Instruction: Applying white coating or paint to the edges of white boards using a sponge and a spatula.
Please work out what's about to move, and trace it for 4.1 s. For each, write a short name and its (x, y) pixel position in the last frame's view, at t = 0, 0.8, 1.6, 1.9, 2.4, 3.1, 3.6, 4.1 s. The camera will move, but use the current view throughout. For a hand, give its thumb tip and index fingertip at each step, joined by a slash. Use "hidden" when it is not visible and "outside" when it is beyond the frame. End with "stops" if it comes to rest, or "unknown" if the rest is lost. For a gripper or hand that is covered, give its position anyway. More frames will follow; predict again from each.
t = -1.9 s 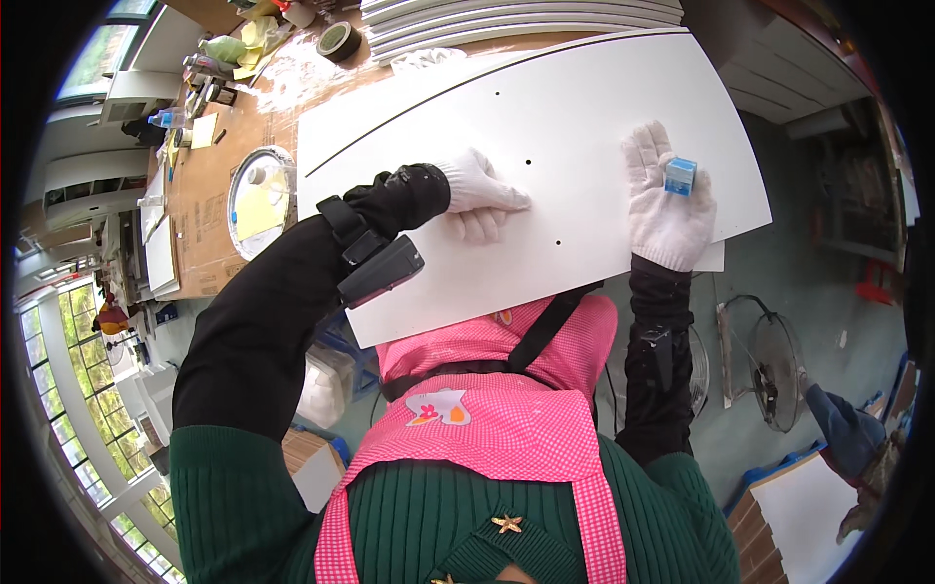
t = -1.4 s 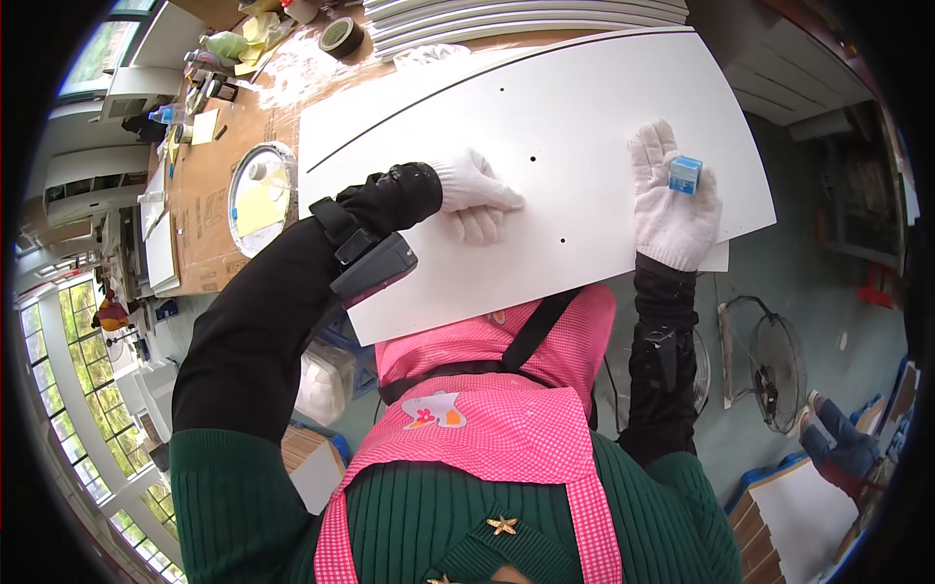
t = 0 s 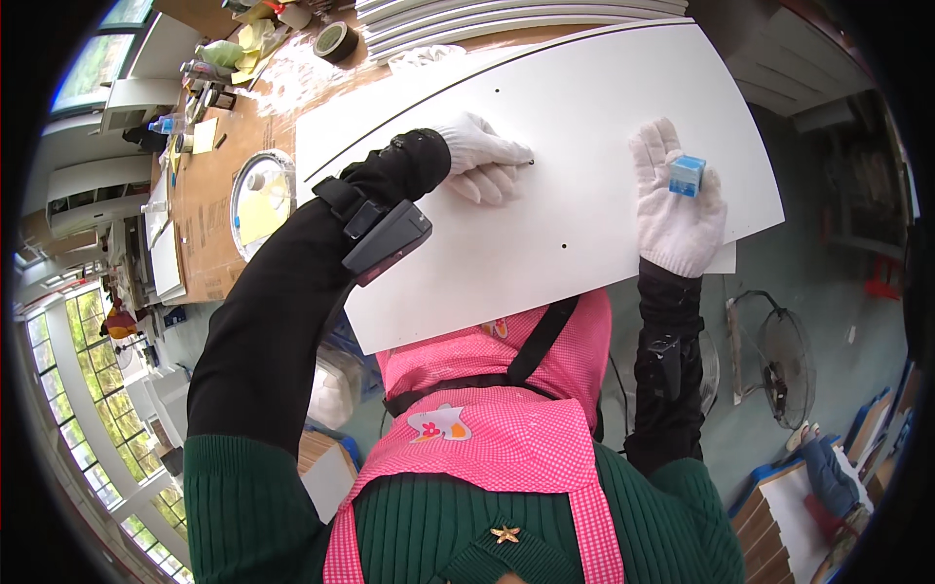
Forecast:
white board with groove and holes: (548, 182) (548, 182) (548, 182) (548, 182) (548, 182) (548, 182) (554, 173) (567, 171)
small blue sponge block: (687, 175) (689, 179) (689, 180) (689, 180) (686, 182) (738, 148) (528, 185) (382, 122)
left hand: (539, 150)/(510, 179) (542, 154)/(512, 180) (543, 156)/(511, 179) (542, 149)/(514, 176) (526, 102)/(517, 164) (621, 290)/(630, 232) (352, 342)/(364, 346) (384, 321)/(405, 307)

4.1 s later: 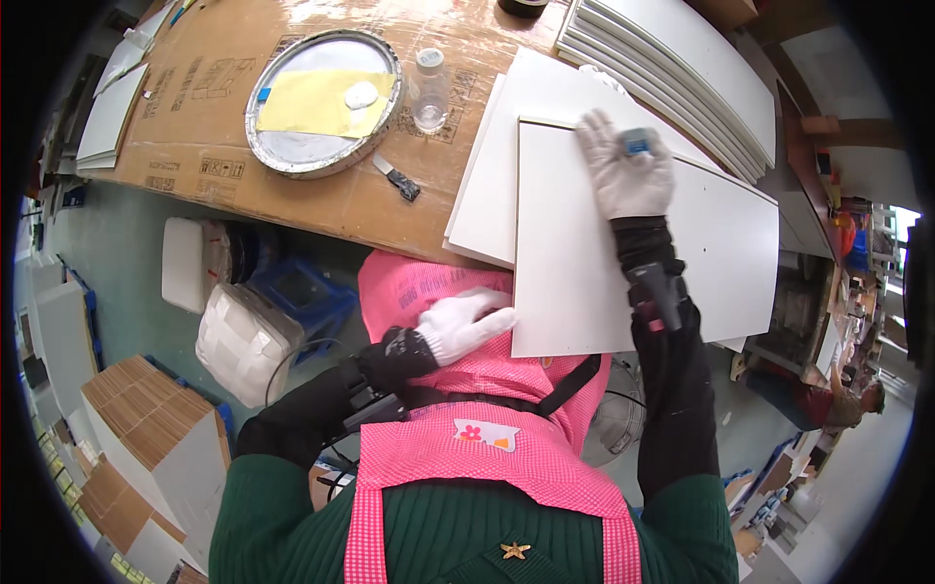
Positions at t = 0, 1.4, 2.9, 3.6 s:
white board with groove and holes: (650, 241) (650, 317) (695, 112) (698, 53)
small blue sponge block: (636, 142) (715, 390) (823, 338) (713, 420)
left hand: (512, 317)/(504, 304) (534, 316)/(569, 322) (681, 27)/(687, 37) (688, 50)/(687, 54)
right hand: (648, 129)/(625, 127) (728, 389)/(723, 387) (830, 345)/(824, 321) (716, 423)/(717, 409)

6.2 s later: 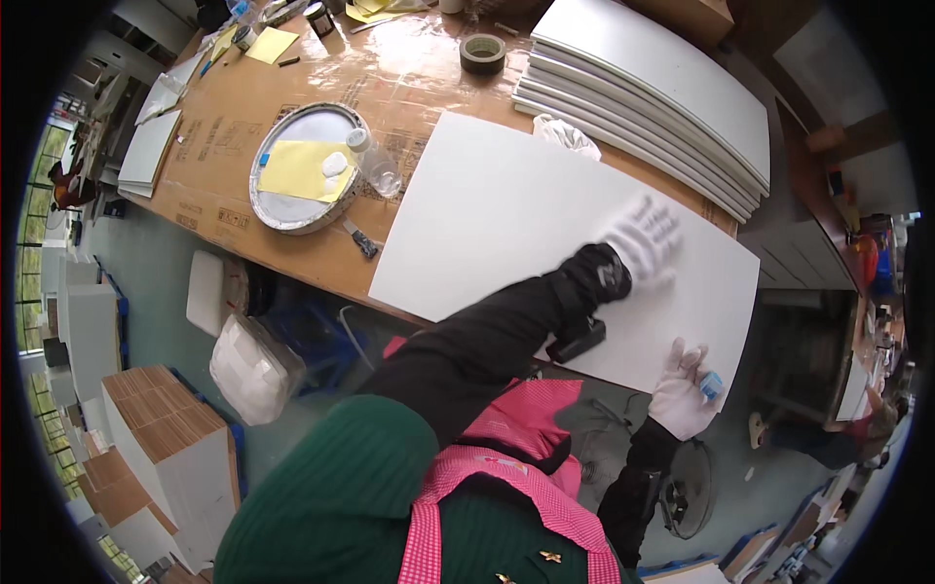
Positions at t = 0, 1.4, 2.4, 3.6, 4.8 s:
small blue sponge block: (710, 385) (713, 388) (356, 188) (341, 179) (341, 179)
metal spatula blade with black handle: (359, 239) hidden (314, 266) (519, 146) (517, 150)
plain white board: (562, 241) (562, 241) (562, 241) (602, 296) (591, 305)
left hand: (658, 228)/(651, 189) (384, 250)/(375, 229) (323, 275)/(333, 272) (439, 237)/(418, 187) (439, 244)/(424, 189)
right hand: (723, 386)/(707, 375) (732, 386)/(704, 381) (347, 202)/(367, 182) (513, 165)/(525, 144) (521, 172)/(529, 153)

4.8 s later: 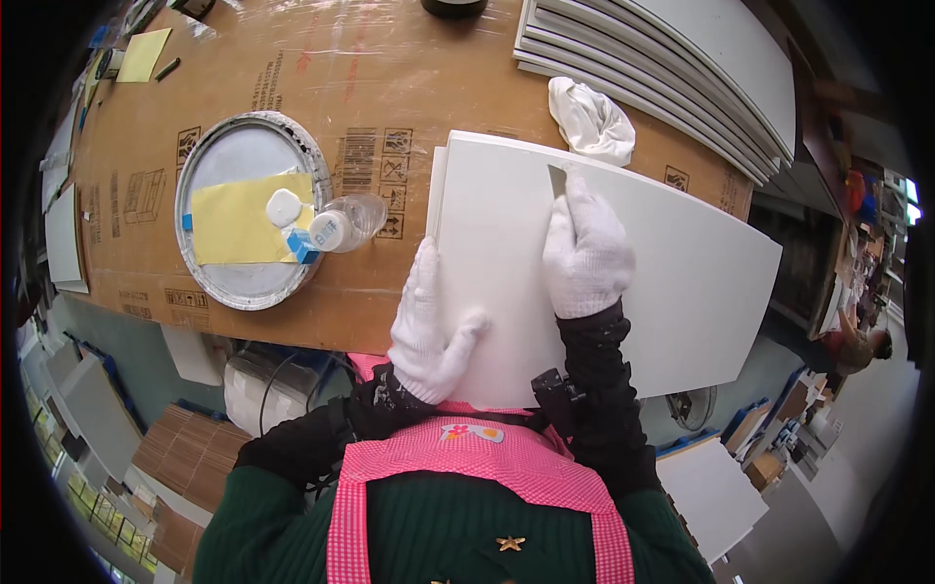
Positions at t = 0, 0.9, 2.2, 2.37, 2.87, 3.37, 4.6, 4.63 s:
metal spatula blade with black handle: (557, 181) (554, 176) (587, 153) (575, 152) (536, 150) (497, 149) hidden hidden
left hand: (473, 320)/(431, 250) (468, 317)/(424, 247) (466, 315)/(427, 242) (462, 312)/(423, 248) (467, 309)/(424, 240) (471, 309)/(425, 239) (475, 307)/(413, 240) (477, 307)/(414, 239)
right hand: (562, 210)/(568, 177) (565, 202)/(568, 166) (584, 172)/(595, 130) (460, 174)/(454, 132) (750, 231)/(759, 222) (522, 192)/(514, 149) (484, 250)/(456, 212) (478, 257)/(449, 217)

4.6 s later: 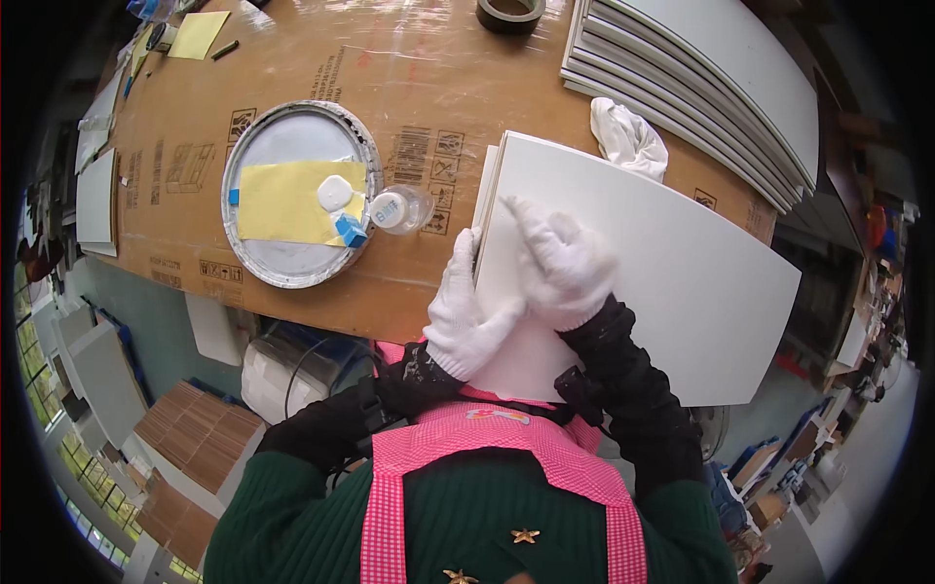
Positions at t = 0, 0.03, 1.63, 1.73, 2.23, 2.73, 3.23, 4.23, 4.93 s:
metal spatula blade with black handle: hidden hidden (720, 235) (743, 248) (832, 315) (782, 274) (774, 272) (786, 284) (805, 349)
plain white board: (636, 277) (638, 278) (654, 300) (669, 302) (728, 313) (685, 301) (658, 288) (627, 278) (637, 269)
left hand: (516, 301)/(465, 231) (517, 301)/(465, 231) (577, 170)/(521, 111) (620, 189)/(581, 126) (752, 388)/(755, 382) (609, 335)/(598, 343) (559, 335)/(548, 346) (547, 332)/(537, 344) (777, 307)/(796, 271)
right hand: (531, 247)/(511, 207) (525, 252)/(504, 211) (749, 259)/(763, 247) (780, 272)/(786, 258) (827, 322)/(835, 310) (772, 288)/(775, 278) (769, 283)/(776, 269) (774, 289)/(781, 279) (789, 372)/(804, 366)

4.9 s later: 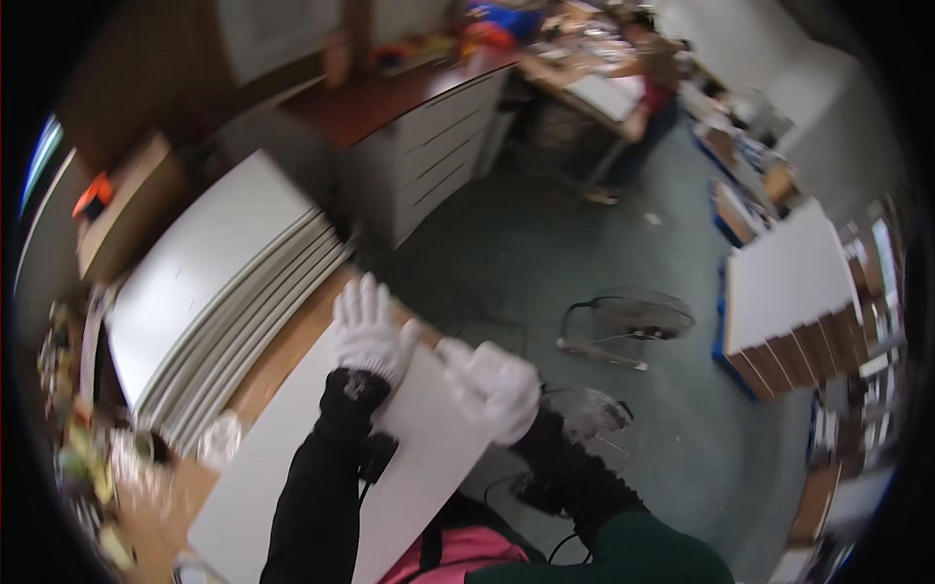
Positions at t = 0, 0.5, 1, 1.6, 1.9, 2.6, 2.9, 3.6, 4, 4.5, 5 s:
metal spatula blade with black handle: (430, 337) (553, 407) (509, 415) (379, 507) (418, 455) (460, 413) (476, 396) (612, 431) (607, 437) (540, 395) (390, 442)
left hand: (414, 331)/(379, 289) (421, 418)/(420, 392) (517, 560)/(524, 540) outside outside outside (258, 493)/(222, 475) (390, 372)/(339, 334) (504, 416)/(504, 374) (428, 503)/(396, 466) (340, 544)/(304, 517)
right hand: (461, 369)/(456, 342) (558, 424)/(567, 403) (525, 432)/(528, 408) (406, 509)/(395, 500) (429, 477)/(414, 466) (398, 552)/(394, 554) (462, 396)/(462, 379) (623, 416)/(613, 405) (615, 424)/(604, 415) (534, 393)/(522, 367) (383, 432)/(366, 421)

